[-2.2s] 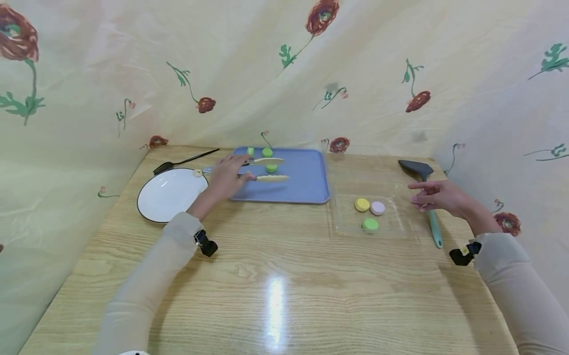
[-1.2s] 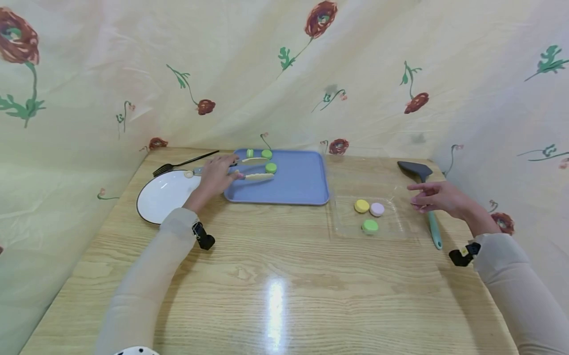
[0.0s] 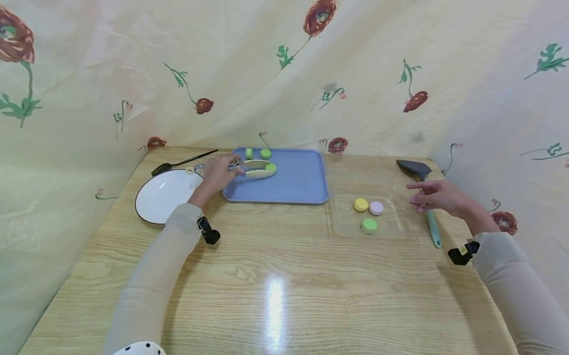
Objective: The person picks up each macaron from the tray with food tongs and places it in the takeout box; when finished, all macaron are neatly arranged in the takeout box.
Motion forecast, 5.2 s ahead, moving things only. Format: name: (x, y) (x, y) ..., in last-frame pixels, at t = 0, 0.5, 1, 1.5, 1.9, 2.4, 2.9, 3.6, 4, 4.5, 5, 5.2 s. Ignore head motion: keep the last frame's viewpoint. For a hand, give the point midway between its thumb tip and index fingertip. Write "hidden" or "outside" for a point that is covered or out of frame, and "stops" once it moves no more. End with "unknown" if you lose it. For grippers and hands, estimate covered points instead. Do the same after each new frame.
metal food tongs with cream tips: (234, 169) (237, 172) (245, 173) (263, 170) (286, 171) (309, 177) (318, 185) (319, 186) (319, 186) (319, 186) (309, 179) (297, 175)
green macaron: (270, 169) (275, 172) (285, 173) (305, 172) (329, 177) (351, 189) (359, 202) (360, 204) (353, 216) stops
left hand: (252, 165) (257, 169) (265, 170) (283, 169) (306, 170) (329, 178) (340, 186) (341, 188) (341, 188) (341, 188) (330, 179) (319, 175)

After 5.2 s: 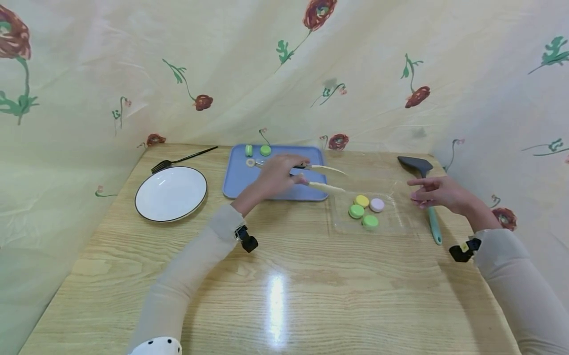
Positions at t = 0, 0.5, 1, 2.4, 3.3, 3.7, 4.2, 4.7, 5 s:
metal food tongs with cream tips: (297, 173) (256, 161) (226, 151) (211, 151) (214, 153) (213, 154) (213, 155) (219, 154) (230, 155)
green macaron: (249, 150) (249, 150) (249, 150) (249, 150) (248, 151) (247, 153) (247, 155) (255, 153) (267, 156)
left hand: (319, 172) (277, 159) (247, 149) (231, 148) (234, 151) (234, 151) (235, 152) (242, 152) (253, 154)

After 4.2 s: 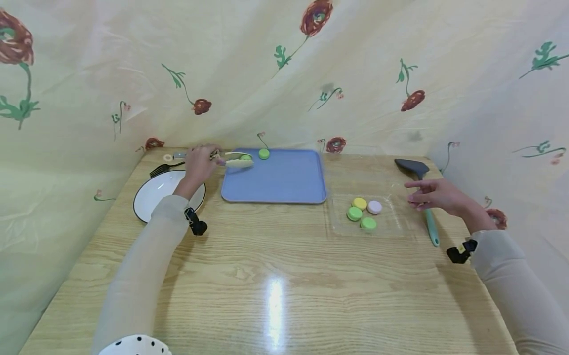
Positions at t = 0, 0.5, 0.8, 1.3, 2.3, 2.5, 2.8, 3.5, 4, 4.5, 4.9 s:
metal food tongs with cream tips: (212, 158) (218, 157) (228, 158) (257, 162) (307, 173) (310, 174) (310, 175) (310, 175) (312, 176) (311, 176) (299, 171)
green macaron: (245, 158) (253, 157) (265, 159) (295, 164) (344, 181) (346, 184) (345, 184) (345, 184) (339, 198) stops
left hand: (233, 155) (240, 156) (251, 157) (280, 163) (332, 176) (335, 177) (335, 178) (335, 178) (336, 179) (335, 178) (320, 171)

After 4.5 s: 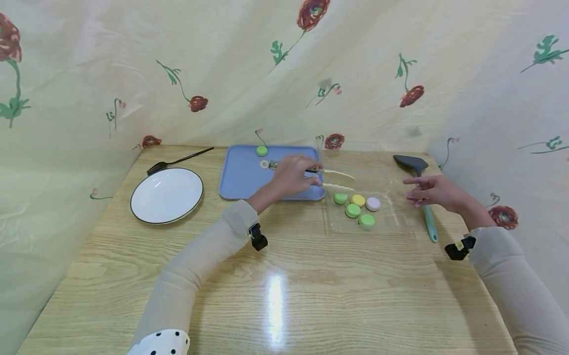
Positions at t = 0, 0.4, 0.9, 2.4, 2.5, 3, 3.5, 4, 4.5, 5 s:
metal food tongs with cream tips: (309, 174) (296, 169) (256, 158) (227, 151) (228, 151) (229, 151) (229, 153) (228, 155) (230, 157) (233, 159)
left hand: (333, 176) (317, 168) (277, 155) (247, 149) (247, 149) (248, 148) (248, 149) (248, 152) (250, 155) (253, 157)

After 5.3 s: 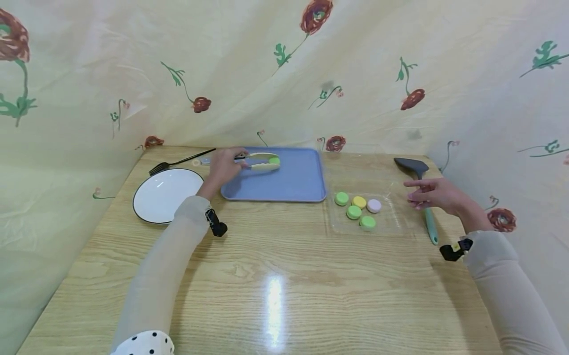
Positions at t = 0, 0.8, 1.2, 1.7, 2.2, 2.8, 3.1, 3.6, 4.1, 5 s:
metal food tongs with cream tips: (239, 161) (269, 166) (287, 173) (316, 179) (338, 186) (349, 198) stops
green macaron: (274, 162) (310, 168) (330, 178) (359, 186) (381, 197) (390, 210) (393, 212) (392, 213) (390, 217) (384, 218)
left hand: (258, 159) (290, 164) (310, 170) (339, 178) (362, 189) (374, 201) (377, 203) (377, 204) (378, 205) (375, 200)

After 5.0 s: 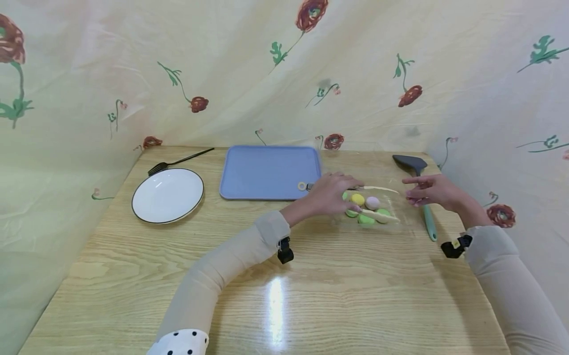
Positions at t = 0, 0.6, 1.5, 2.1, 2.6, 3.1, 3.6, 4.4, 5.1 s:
metal food tongs with cream tips: (350, 197) (319, 191) (279, 194) (265, 206) (259, 210) (260, 213) stops
left hand: (373, 198) (339, 192) (298, 193) (285, 204) (282, 211) stops

